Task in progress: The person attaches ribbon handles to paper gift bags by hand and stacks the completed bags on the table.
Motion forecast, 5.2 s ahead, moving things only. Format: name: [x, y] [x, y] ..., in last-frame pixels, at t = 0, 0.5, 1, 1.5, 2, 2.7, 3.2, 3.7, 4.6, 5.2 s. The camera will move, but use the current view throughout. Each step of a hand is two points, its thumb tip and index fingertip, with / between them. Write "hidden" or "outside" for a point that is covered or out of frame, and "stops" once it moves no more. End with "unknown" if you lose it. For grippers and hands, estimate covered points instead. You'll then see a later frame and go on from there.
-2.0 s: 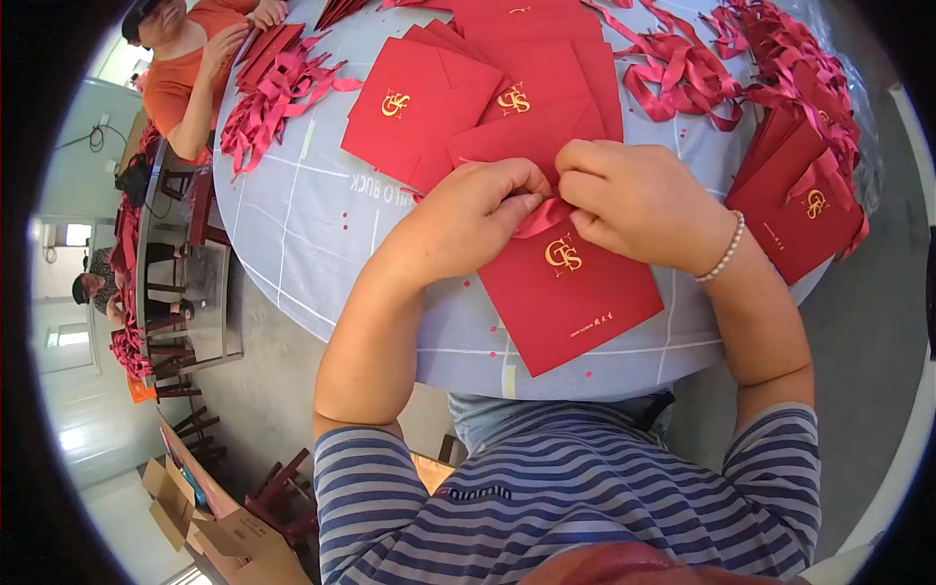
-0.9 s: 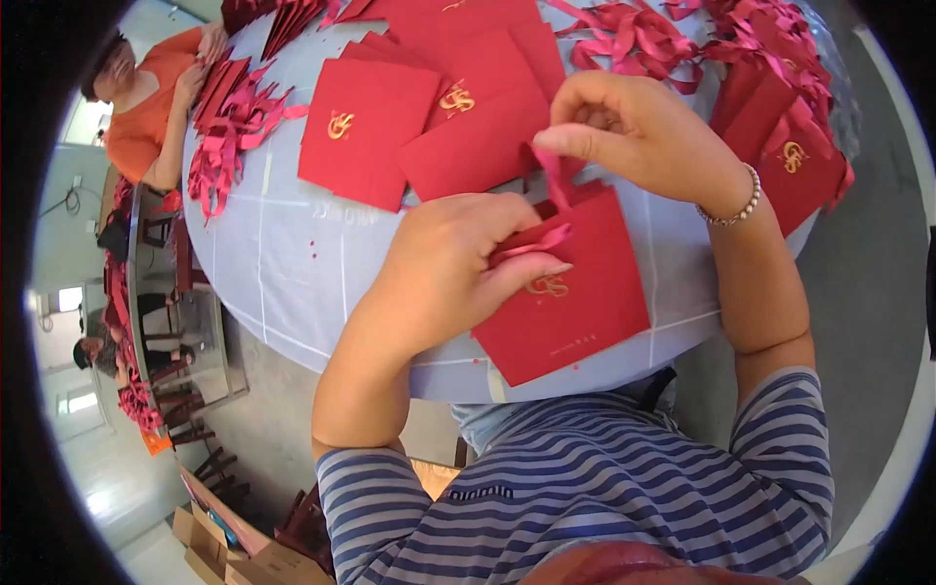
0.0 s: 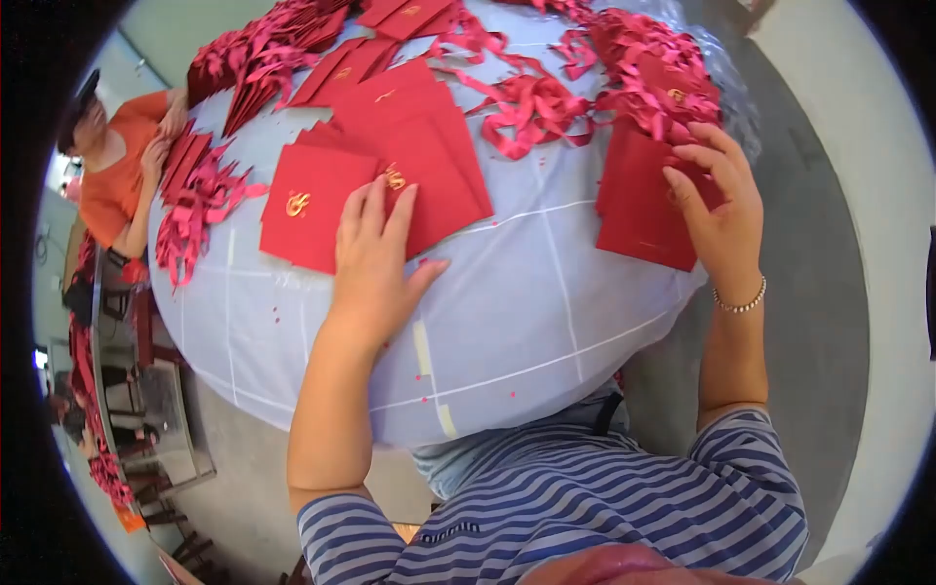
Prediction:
red gift bag with gold logo: [654, 202] [673, 201] stops
red gift bag with gold logo: [417, 190] [452, 254] [463, 253] [468, 279] [467, 300] [465, 295] [479, 299] [479, 312] [470, 290] [478, 276]
pink satin ribbon: hidden hidden hidden hidden [503, 130] [431, 199] [445, 235] [473, 198] [469, 284] [466, 315]
left hand: [431, 262]/[409, 192] [446, 270]/[420, 205] [330, 215]/[289, 199] [437, 266]/[421, 209] [443, 285]/[417, 242] [432, 235]/[436, 209] [447, 250]/[441, 246] [450, 264]/[442, 259] [423, 286]/[426, 209] [419, 265]/[414, 216]
right hand: [673, 175]/[683, 152] [432, 193]/[426, 158] [516, 161]/[520, 146] [476, 236]/[460, 204] [503, 159]/[503, 145] [437, 256]/[422, 241] [417, 217]/[401, 210] [520, 96]/[513, 87] [475, 165]/[460, 148] [458, 235]/[458, 224]

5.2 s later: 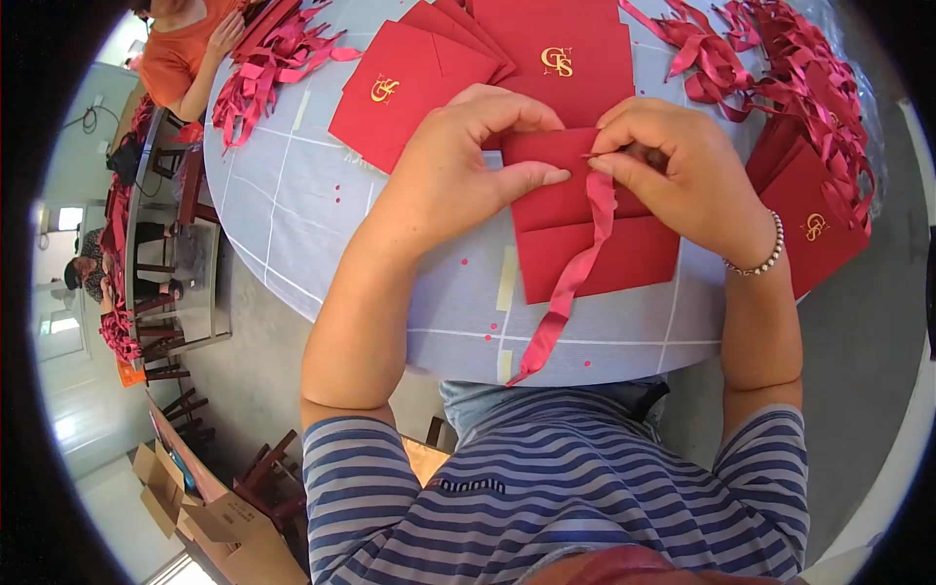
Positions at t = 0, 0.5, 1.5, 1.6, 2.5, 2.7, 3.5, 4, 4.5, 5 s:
red gift bag with gold logo: [592, 216] [595, 221] [593, 214] [594, 209] [597, 202] [593, 216] [601, 213] [611, 213] [612, 241] [601, 266]
pink satin ribbon: [584, 263] [579, 253] [573, 262] [573, 257] [577, 255] [579, 251] [570, 281] [580, 265] [621, 289] [619, 291]
left hand: [540, 182]/[552, 122] [533, 189]/[540, 146] [539, 182]/[541, 151] [536, 179]/[539, 152] [543, 160]/[542, 141] [526, 167]/[536, 135] [537, 176]/[550, 152] [545, 172]/[554, 149] [540, 186]/[561, 176] [531, 233]/[552, 228]
right hand: [605, 164]/[610, 152] [601, 141]/[595, 126] [576, 179]/[582, 169] [575, 176]/[580, 165] [574, 147]/[583, 143] [585, 140]/[595, 137] [566, 190]/[562, 167] [573, 164]/[586, 158] [578, 193]/[586, 178] [572, 230]/[582, 204]

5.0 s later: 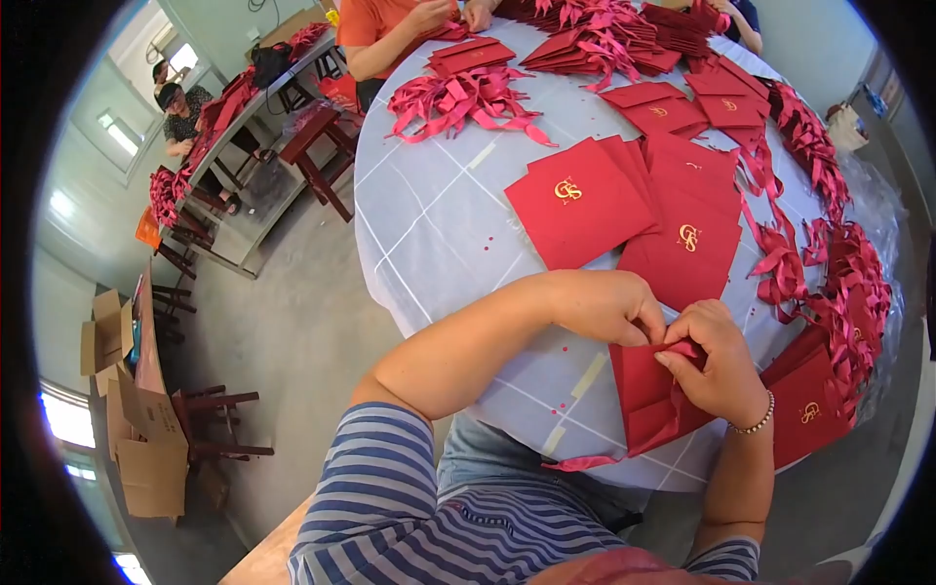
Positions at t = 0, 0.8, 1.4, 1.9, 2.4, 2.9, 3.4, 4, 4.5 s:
red gift bag with gold logo: [661, 392] [671, 385] [659, 396] [651, 399] [627, 376] [626, 373] [656, 362] stops
pink satin ribbon: [673, 409] [686, 385] [653, 391] [652, 370] [653, 337] [682, 308] [683, 338] [658, 334] [657, 333]
left hand: [631, 350]/[645, 353] [611, 284]/[612, 277] [632, 321]/[655, 302] [645, 337]/[659, 332] [621, 317]/[632, 310] [641, 314]/[643, 316] [654, 314]/[660, 303] [657, 306]/[666, 297] [657, 309]/[671, 296]
right hand: [662, 359]/[678, 345] [675, 339]/[701, 339] [696, 304]/[704, 296] [655, 377]/[662, 373] [727, 322]/[727, 303] [739, 299]/[747, 274] [757, 293]/[749, 263] [693, 319]/[691, 310] [696, 309]/[697, 306]

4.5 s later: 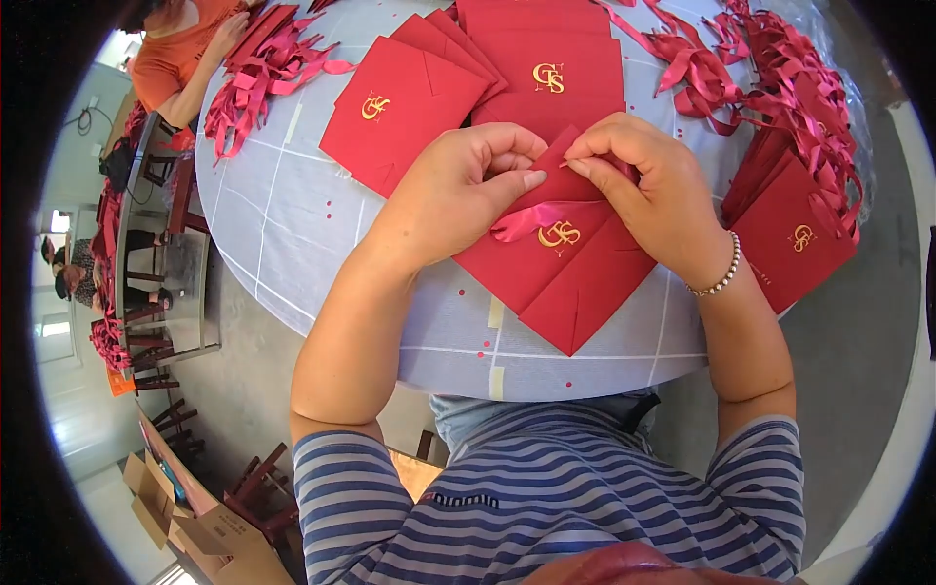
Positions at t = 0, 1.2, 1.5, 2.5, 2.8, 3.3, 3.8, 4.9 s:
red gift bag with gold logo: [560, 246] [538, 276] [543, 277] [557, 316] [553, 322] [562, 318] [566, 298] [609, 260]
pink satin ribbon: [544, 216] [541, 229] [528, 227] [534, 277] [530, 282] [551, 238] [555, 257] [547, 140]
left hand: [533, 183]/[548, 158] [524, 183]/[529, 166] [536, 191]/[528, 174] [537, 228]/[559, 224] [534, 242]/[554, 246] [507, 213]/[510, 203] [526, 214]/[523, 214] [474, 117]/[476, 122]
right hand: [585, 163]/[585, 157] [564, 197]/[559, 180] [560, 177]/[560, 173] [582, 228]/[581, 204] [580, 237]/[586, 218] [580, 232]/[605, 209] [589, 174]/[607, 179] [634, 111]/[629, 139]

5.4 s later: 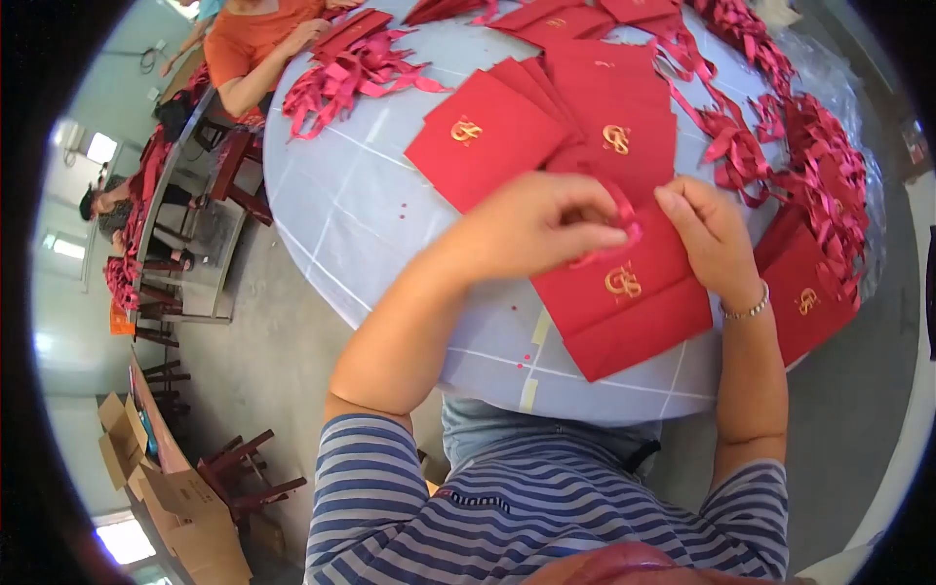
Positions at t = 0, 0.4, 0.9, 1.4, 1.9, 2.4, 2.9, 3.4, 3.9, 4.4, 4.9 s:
red gift bag with gold logo: [626, 292] [617, 327] [616, 313] [631, 321] [628, 319] [670, 296] [615, 294] [630, 297] [635, 291] [626, 291] [625, 293]
pink satin ribbon: [614, 234] [621, 279] [623, 239] [637, 262] [638, 247] [689, 209] [605, 216] [664, 191] [651, 206] stops
pink satin ribbon: hidden hidden hidden hidden hidden hidden hidden hidden [738, 163] [699, 178] [662, 259]
left hand: [611, 228]/[606, 225] [623, 280]/[613, 261] [626, 263]/[605, 253] [641, 260]/[618, 275] [643, 286]/[609, 268] [635, 301]/[636, 268] [547, 142]/[558, 125] [595, 265]/[602, 224] [589, 265]/[586, 244] [586, 262]/[587, 233] [588, 269]/[590, 227]
right hand: [662, 197]/[666, 213] [645, 245]/[641, 253] [635, 216]/[645, 235] [654, 199]/[659, 220] [655, 198]/[656, 219] [624, 259]/[599, 238] [658, 239]/[649, 198] [666, 240]/[667, 228] [711, 197]/[719, 189] [718, 186]/[710, 158] [678, 292]/[669, 285]

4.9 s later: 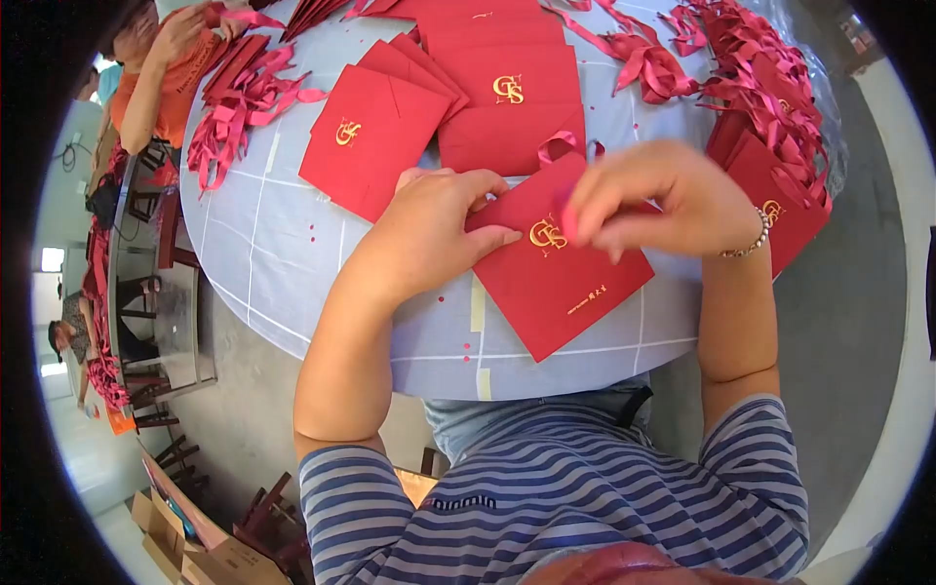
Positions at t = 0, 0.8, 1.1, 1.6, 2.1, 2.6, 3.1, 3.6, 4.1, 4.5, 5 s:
red gift bag with gold logo: [556, 254] [554, 253] [549, 259] [550, 270] [550, 262] [560, 234] [564, 233] [568, 230] [572, 230] [580, 256] [582, 281]
pink satin ribbon: [559, 145] [557, 145] hidden hidden hidden [561, 123] [570, 122] [570, 123] [577, 117] [592, 131] [576, 146]
pink satin ribbon: [576, 212] [627, 261] [606, 244] [581, 280] [609, 266] [606, 252] [608, 273] [623, 295] [621, 288] [619, 271] [626, 296]
left hand: [507, 239]/[498, 194] [512, 237]/[508, 185] [515, 242]/[506, 195] [519, 237]/[511, 198] [508, 228]/[500, 199] [496, 212]/[497, 195] [494, 213]/[502, 189] [502, 218]/[506, 196] [508, 221]/[514, 190] [519, 228]/[533, 205] [515, 253]/[527, 248]
right hand: [605, 245]/[592, 239] [599, 148]/[592, 131] [584, 162]/[551, 116] [542, 190]/[504, 167] [555, 183]/[553, 170] [557, 168]/[540, 150] [535, 200]/[535, 190] [534, 202]/[537, 195] [543, 213]/[545, 198] [551, 229]/[549, 194] [555, 267]/[565, 230]

